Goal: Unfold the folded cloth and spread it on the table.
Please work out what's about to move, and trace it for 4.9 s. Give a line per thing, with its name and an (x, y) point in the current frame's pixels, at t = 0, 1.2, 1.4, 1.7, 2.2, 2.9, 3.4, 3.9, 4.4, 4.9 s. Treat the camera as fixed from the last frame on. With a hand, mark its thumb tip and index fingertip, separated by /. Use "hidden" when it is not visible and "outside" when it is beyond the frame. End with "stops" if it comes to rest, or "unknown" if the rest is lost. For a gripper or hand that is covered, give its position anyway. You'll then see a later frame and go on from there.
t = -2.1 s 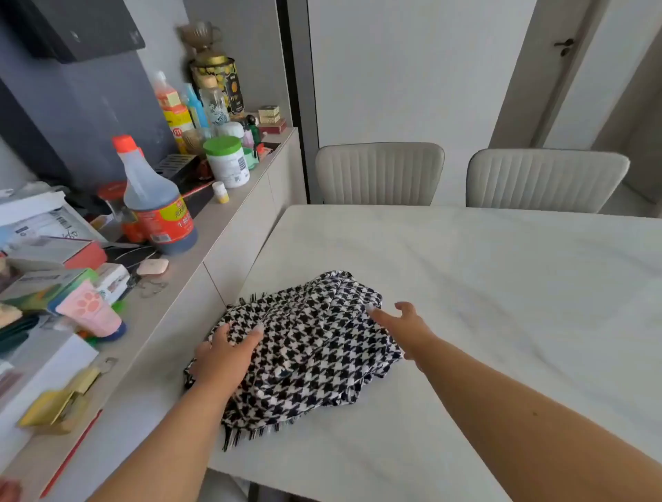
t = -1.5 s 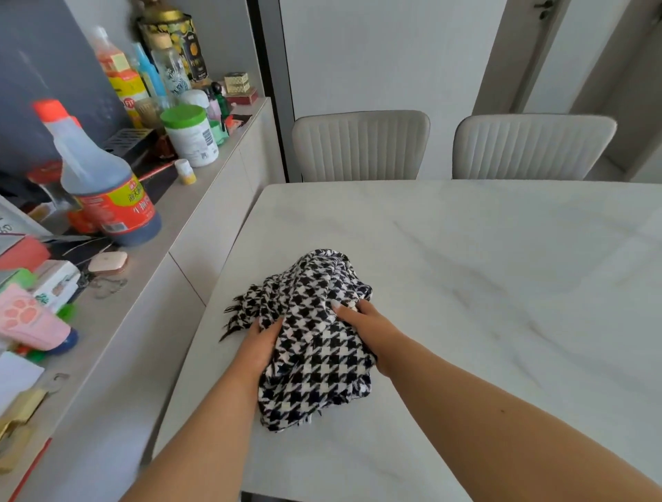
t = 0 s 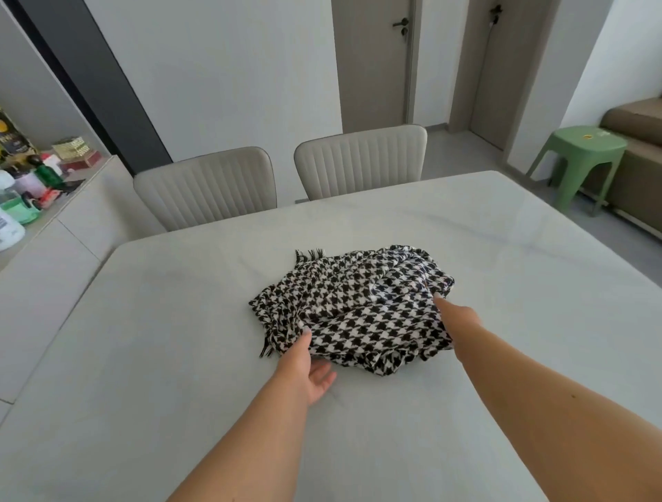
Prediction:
black and white houndstooth scarf: (357, 307) (335, 314) (331, 314) (303, 332) (311, 345) (316, 327) (311, 308) (297, 313) (307, 331) (317, 338)
left hand: (319, 331)/(320, 349) (302, 292)/(315, 305) (240, 286)/(244, 297) (137, 312)/(142, 324) (228, 384)/(198, 400) (161, 307)/(162, 310) (244, 327)/(240, 326) (236, 323)/(253, 338) (186, 314)/(196, 314) (173, 336)/(179, 339)
right hand: (434, 294)/(443, 319) (372, 294)/(379, 313) (421, 267)/(415, 281) (441, 279)/(453, 292) (314, 309)/(334, 269) (388, 247)/(399, 252) (278, 367)/(294, 317) (289, 285)/(280, 303) (334, 322)/(361, 290) (368, 275)/(376, 251)

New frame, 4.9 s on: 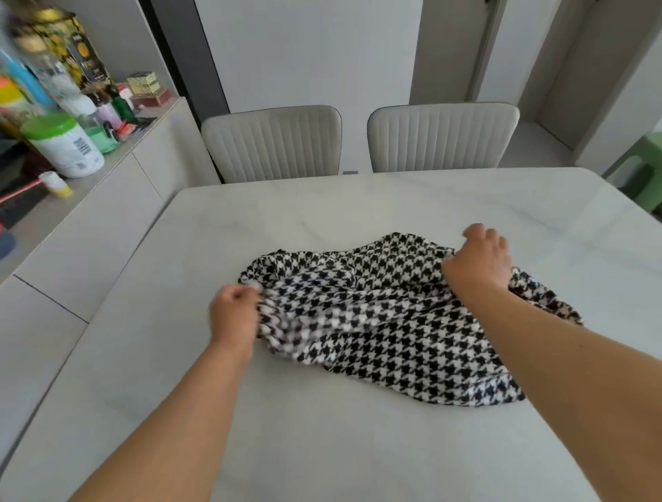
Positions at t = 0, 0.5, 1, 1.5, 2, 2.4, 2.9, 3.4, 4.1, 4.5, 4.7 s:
black and white houndstooth scarf: (403, 316) (399, 301) (386, 287) (365, 292) (331, 352) (293, 329) (318, 308) (321, 337) (351, 332) (353, 291) (345, 288)
left hand: (252, 288)/(256, 291) (294, 342)/(268, 336) (241, 333)/(252, 331) (160, 345)/(176, 326) (103, 376)/(118, 355) (48, 369)/(51, 369) (51, 418)/(58, 427) (126, 366)/(112, 353) (182, 324)/(177, 310) (201, 316)/(195, 315) (175, 302)/(171, 322)
right hand: (460, 259)/(471, 235) (304, 312)/(327, 293) (330, 276)/(329, 278) (291, 283)/(286, 260) (288, 270)/(289, 267) (231, 250)/(225, 232) (285, 383)/(281, 363) (277, 299)/(291, 281) (310, 290)/(324, 267) (284, 292)/(305, 298) (299, 301)/(304, 294)

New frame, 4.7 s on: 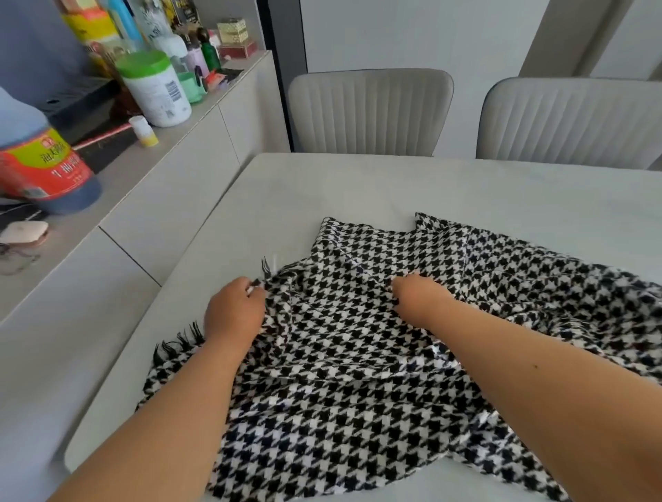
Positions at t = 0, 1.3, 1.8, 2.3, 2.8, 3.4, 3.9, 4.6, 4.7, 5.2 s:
black and white houndstooth scarf: (465, 300) (443, 368) (396, 321) (430, 306) (444, 322) (462, 339) (461, 347) (476, 342) (490, 340) (483, 332)
left hand: (258, 282)/(252, 304) (265, 393)/(258, 372) (191, 294)/(166, 277) (121, 378)/(116, 378) (154, 387)/(148, 382) (135, 394)/(115, 387) (402, 343)/(400, 348) (643, 416)/(619, 386) (653, 398)/(621, 381) (520, 342)/(517, 349)
right hand: (395, 303)/(398, 295) (406, 313)/(408, 305) (331, 246)/(336, 237) (339, 346)/(370, 308) (358, 378)/(376, 325) (383, 385)/(395, 332) (541, 364)/(554, 331) outside outside outside

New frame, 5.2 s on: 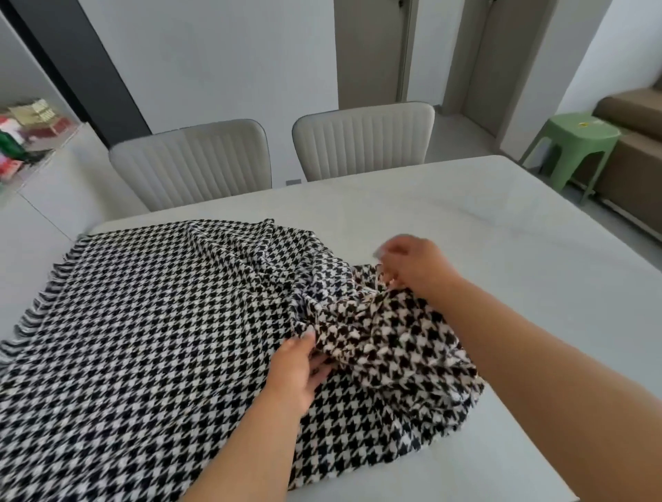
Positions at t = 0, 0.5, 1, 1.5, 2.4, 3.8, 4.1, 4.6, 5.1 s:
black and white houndstooth scarf: (274, 336) (268, 340) (285, 335) (297, 319) (302, 320) (338, 299) stops
left hand: (315, 331)/(321, 337) (298, 336)/(322, 347) (313, 324)/(328, 338) (299, 320)/(309, 330) (267, 309)/(260, 299) (317, 380)/(303, 369) (398, 384)/(402, 400) outside outside
right hand: (374, 256)/(374, 262) (402, 287)/(404, 289) (379, 274)/(398, 260) (458, 209)/(492, 198) (345, 253)/(359, 257) (374, 369)/(380, 336) (438, 351)/(440, 350) outside outside

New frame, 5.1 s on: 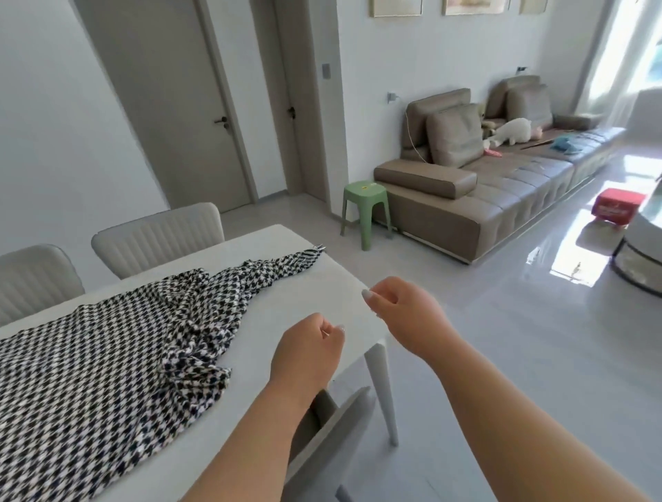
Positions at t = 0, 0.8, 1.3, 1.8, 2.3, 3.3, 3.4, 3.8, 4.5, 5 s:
black and white houndstooth scarf: (119, 352) (119, 352) (119, 352) (119, 352) (119, 352) (159, 342) (163, 341) (170, 332) (189, 330) (195, 326)
left hand: (337, 323)/(335, 338) (408, 243)/(406, 252) (361, 224)/(361, 230) (347, 212)/(350, 218) (285, 254)/(273, 262) (261, 261)/(270, 262) (266, 265)/(273, 262) (274, 252)/(278, 250) (309, 272)/(318, 265) (322, 280)/(331, 272)
right hand: (365, 288)/(368, 297) (429, 211)/(431, 221) (372, 195)/(374, 203) (348, 184)/(351, 189) (298, 213)/(302, 217) (247, 267)/(249, 275) (241, 262)/(246, 270) (261, 266)/(265, 274) (268, 261)/(268, 266) (261, 250)/(263, 256)

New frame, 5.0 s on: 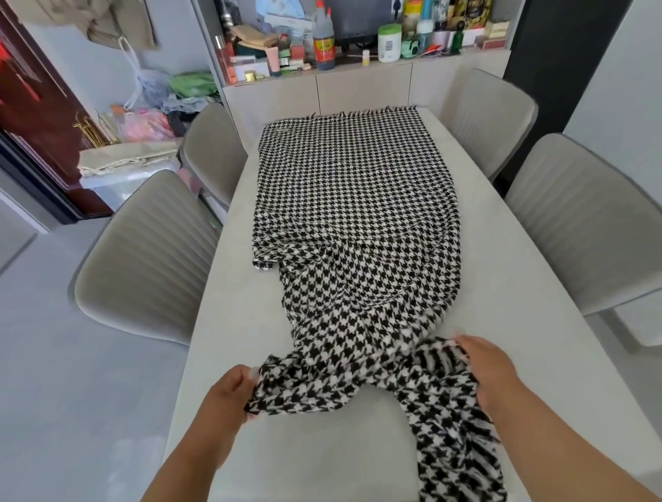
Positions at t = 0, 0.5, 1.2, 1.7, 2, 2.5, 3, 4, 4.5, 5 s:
black and white houndstooth scarf: (360, 248) (359, 253) (356, 256) (359, 265) (359, 272) (353, 278) (351, 284) (361, 270) (362, 264) (352, 264)
left hand: (259, 373)/(254, 392) (338, 393)/(308, 375) (334, 372)/(332, 383) (266, 363)/(280, 402) (296, 402)/(304, 420) (200, 399)/(199, 425) (229, 432)/(194, 453) (247, 374)/(237, 365) (211, 363)/(209, 378) (211, 372)/(201, 359)
right hand: (451, 333)/(450, 341) (409, 337)/(429, 342) (411, 358)/(404, 363) (475, 305)/(501, 302) (443, 366)/(469, 391) (560, 354)/(557, 362) (585, 371)/(619, 374) (470, 352)/(497, 339) (420, 352)/(442, 325) (422, 343)/(444, 324)

